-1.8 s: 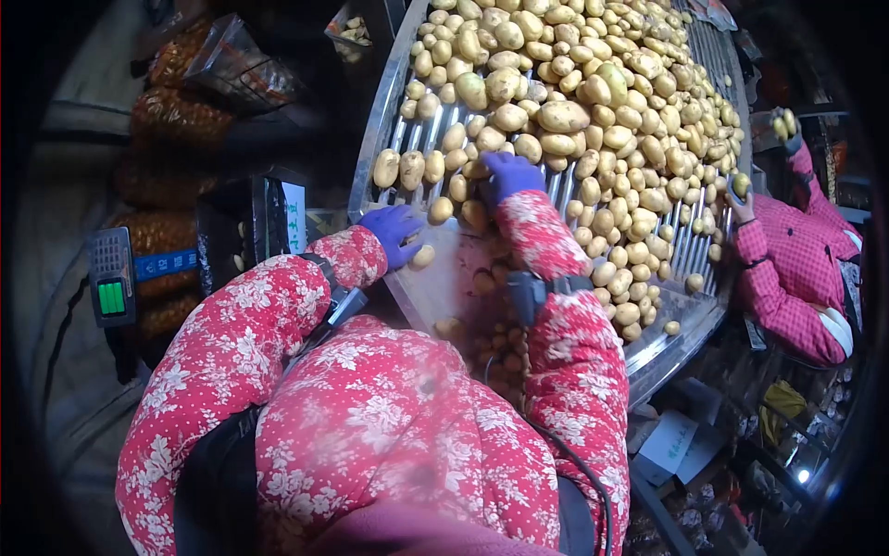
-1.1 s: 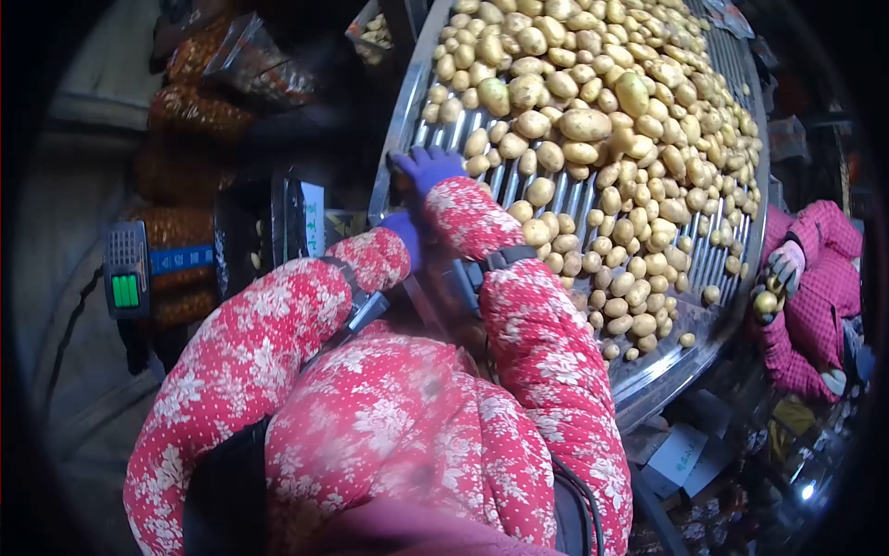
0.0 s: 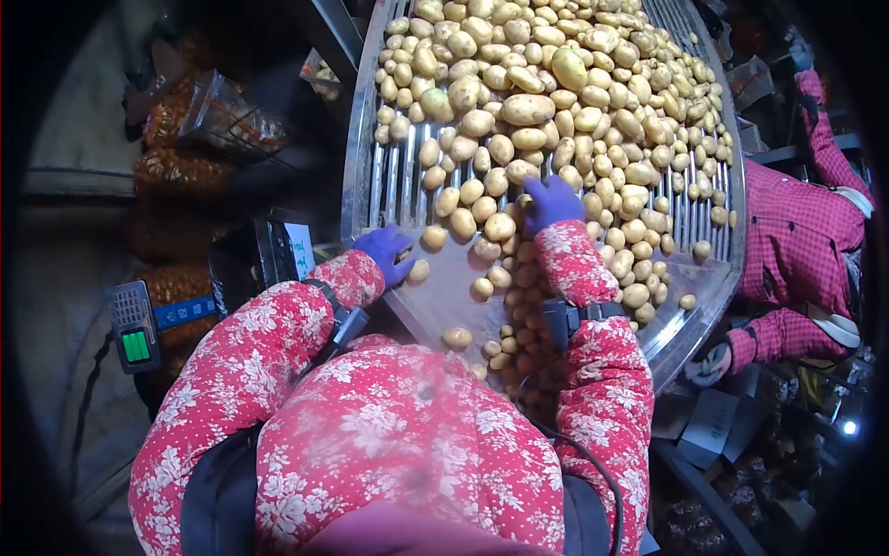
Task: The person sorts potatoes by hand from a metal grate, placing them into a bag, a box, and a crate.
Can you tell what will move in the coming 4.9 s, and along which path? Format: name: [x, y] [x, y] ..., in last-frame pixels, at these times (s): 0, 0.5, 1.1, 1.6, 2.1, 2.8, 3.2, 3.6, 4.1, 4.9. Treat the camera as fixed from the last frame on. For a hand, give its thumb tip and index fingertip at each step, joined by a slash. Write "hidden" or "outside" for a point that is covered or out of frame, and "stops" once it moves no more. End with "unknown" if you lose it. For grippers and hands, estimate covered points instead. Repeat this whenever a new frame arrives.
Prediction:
handful of small potatoes: [403, 256] hidden hidden [403, 255] [402, 257] [369, 222] [334, 236] [303, 220] hidden hidden
left hand: [411, 262]/[408, 247] [416, 269]/[410, 254] [417, 269]/[413, 257] [413, 264]/[409, 252] [412, 264]/[408, 249] [362, 190]/[393, 190] [337, 201]/[348, 215] [297, 193]/[313, 194] [336, 109]/[338, 101] [387, 282]/[389, 277]
right hand: [528, 207]/[525, 184] [499, 181]/[498, 170] [566, 165]/[573, 143] [518, 246]/[532, 220] [530, 189]/[540, 171] [473, 284]/[477, 270] [441, 276]/[443, 264] [423, 286]/[423, 272] [431, 288]/[436, 281] [438, 292]/[435, 280]

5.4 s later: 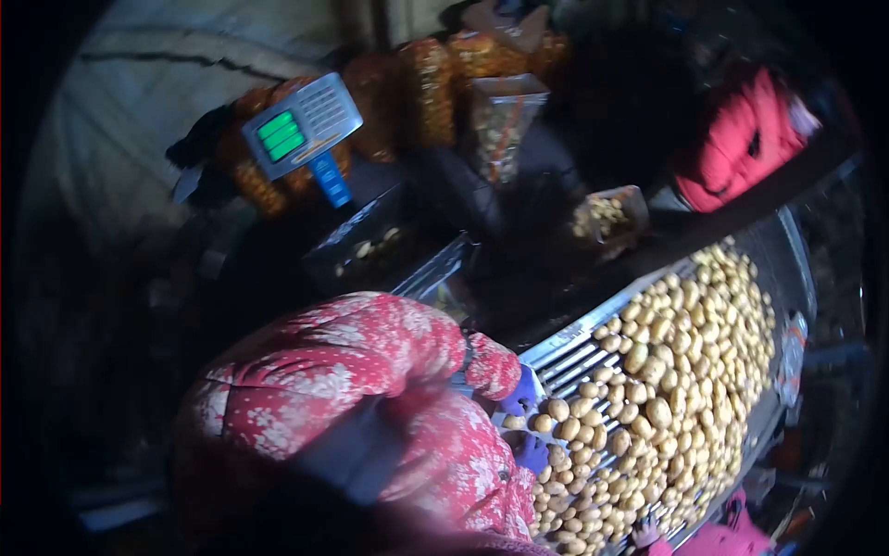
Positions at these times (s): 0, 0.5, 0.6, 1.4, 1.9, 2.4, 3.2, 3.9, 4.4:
large oblong potato: [658, 413] [658, 413] [658, 413] [658, 413] [658, 413] [659, 407] [614, 444] hidden hidden
left hand: [518, 414]/[522, 410] [594, 438]/[633, 412] [627, 480]/[685, 445] [614, 507]/[651, 486] [700, 530]/[730, 509] [547, 398]/[552, 392] [585, 406]/[587, 405] [564, 385]/[594, 378] [563, 383]/[597, 375]
right hand: [513, 442]/[523, 437] [512, 438]/[525, 437] [512, 438]/[524, 438] [517, 432]/[526, 428] [540, 441]/[546, 438] [650, 415]/[671, 403] [648, 465]/[650, 434] [616, 395]/[626, 390] [632, 368]/[643, 362]

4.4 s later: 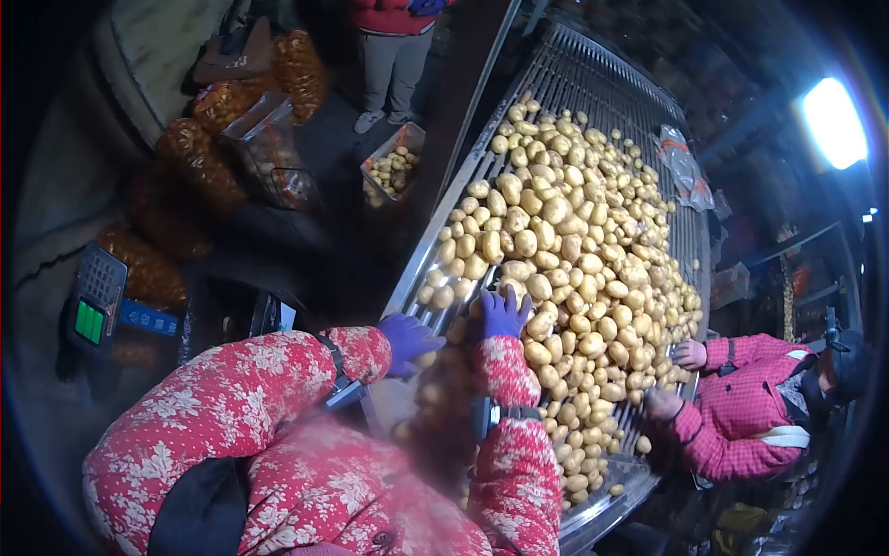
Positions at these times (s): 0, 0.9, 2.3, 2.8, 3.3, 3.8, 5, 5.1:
large oblong potato: hidden [418, 418] [285, 456] [196, 296] hidden hidden hidden hidden
oval yellow potato: hidden [454, 411] [342, 441] [247, 298] hidden hidden hidden hidden
left hand: [412, 371]/[442, 342] [425, 355]/[459, 377] [342, 421]/[361, 410] [226, 279]/[238, 279] [340, 234]/[336, 237] [400, 290]/[391, 279] [413, 294]/[389, 284] [411, 293]/[388, 285]
right hand: [476, 310]/[486, 295] [469, 420]/[482, 400] [404, 425]/[396, 420] [400, 417]/[399, 420] [393, 411]/[392, 407] [397, 428]/[399, 414] [609, 289]/[626, 268] [624, 306]/[624, 279]

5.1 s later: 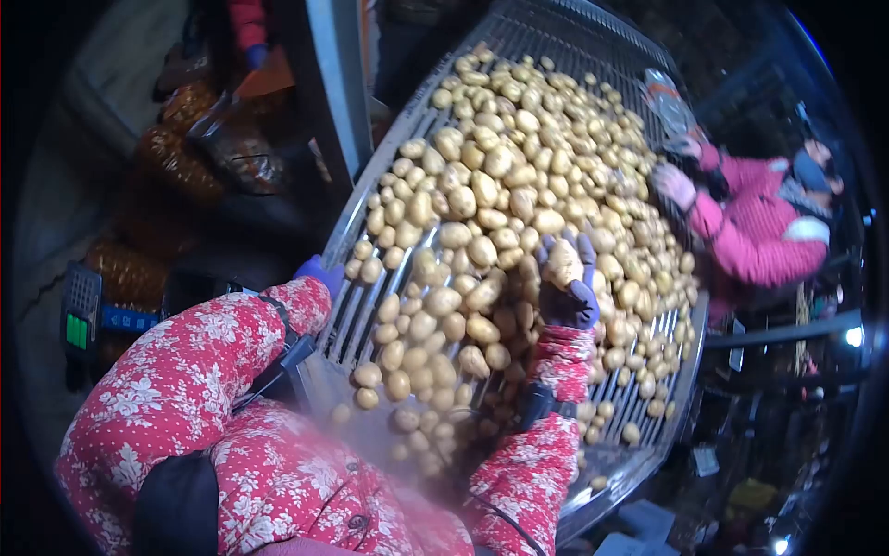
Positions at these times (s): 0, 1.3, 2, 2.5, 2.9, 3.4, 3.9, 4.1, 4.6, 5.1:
pair of yellow potatoes: hidden hidden hidden hidden hidden hidden hidden [596, 328] [460, 378] [247, 362]
left hand: [343, 269]/[324, 262] [344, 267]/[331, 263] [346, 267]/[330, 261] [343, 267]/[330, 263] [343, 267]/[331, 264] [341, 265]/[329, 260] [343, 267]/[330, 263] [343, 267]/[333, 263] [342, 306]/[340, 284] [228, 327]/[263, 331]
right hand: [575, 269]/[580, 235] [549, 284]/[565, 273] [603, 312]/[609, 289] [607, 294]/[615, 282] [545, 291]/[554, 264] [581, 343]/[604, 330] [589, 315]/[602, 304] [592, 334]/[600, 311] [499, 363]/[481, 331] [317, 369]/[317, 357]

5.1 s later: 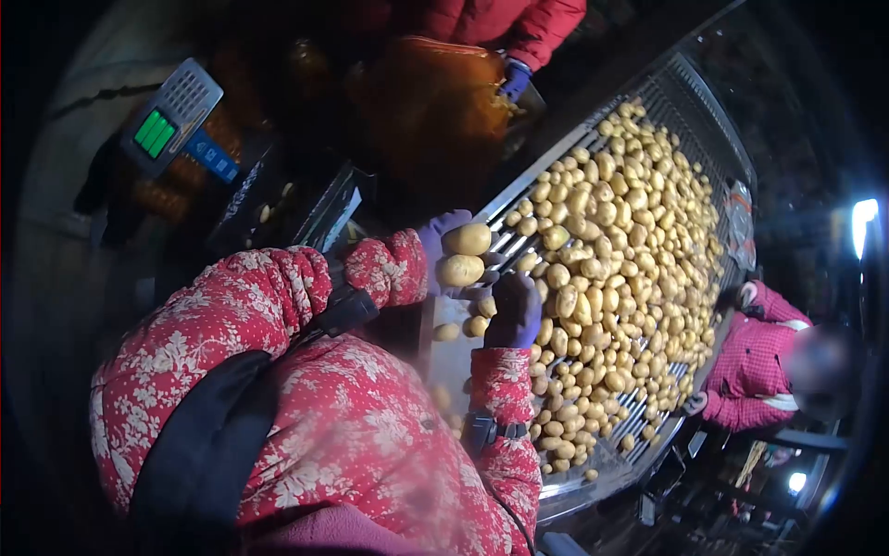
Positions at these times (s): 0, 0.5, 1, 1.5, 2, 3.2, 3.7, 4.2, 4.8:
pair of yellow potatoes: [464, 254] [346, 234] [334, 144] [359, 163] [489, 119] hidden hidden hidden hidden
large rough potato: hidden hidden hidden hidden hidden hidden [579, 270] [497, 282] hidden
left hand: [471, 217]/[495, 236] [339, 206]/[365, 216] [316, 121]/[350, 119] [348, 137]/[376, 138] [493, 115]/[483, 98] [484, 234]/[468, 210] [483, 235]/[467, 210] [511, 251]/[532, 275] [464, 301]/[490, 295]
right hand: [508, 287]/[504, 277] [408, 302]/[413, 282] [412, 310]/[413, 296] [415, 319]/[419, 294] [410, 310]/[414, 290] [537, 252]/[557, 240] [604, 279]/[576, 255] [521, 288]/[511, 279] [445, 360]/[447, 354]

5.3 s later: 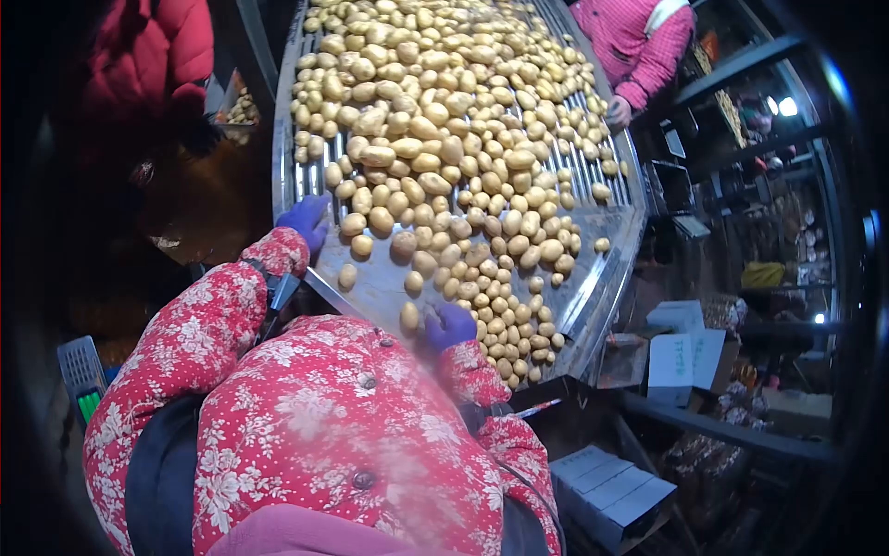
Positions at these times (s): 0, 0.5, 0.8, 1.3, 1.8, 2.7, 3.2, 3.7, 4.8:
pair of oval potatoes: hidden hidden hidden [474, 228] [388, 290] [364, 290] [361, 291] [356, 292] [321, 263]
left hand: [323, 227]/[328, 199] [318, 224]/[326, 193] [323, 225]/[329, 195] [405, 248]/[422, 242] [385, 272]/[400, 274] [372, 271]/[391, 266] [360, 264]/[381, 262] [353, 256]/[380, 259] [328, 260]/[332, 239]
right hand: [430, 310]/[433, 303] [505, 231]/[521, 209] [501, 229]/[519, 209] [468, 241]/[487, 225] [540, 246]/[559, 238] [533, 253]/[544, 241] [517, 224]/[525, 212] [400, 253]/[394, 229] [386, 226]/[388, 204]

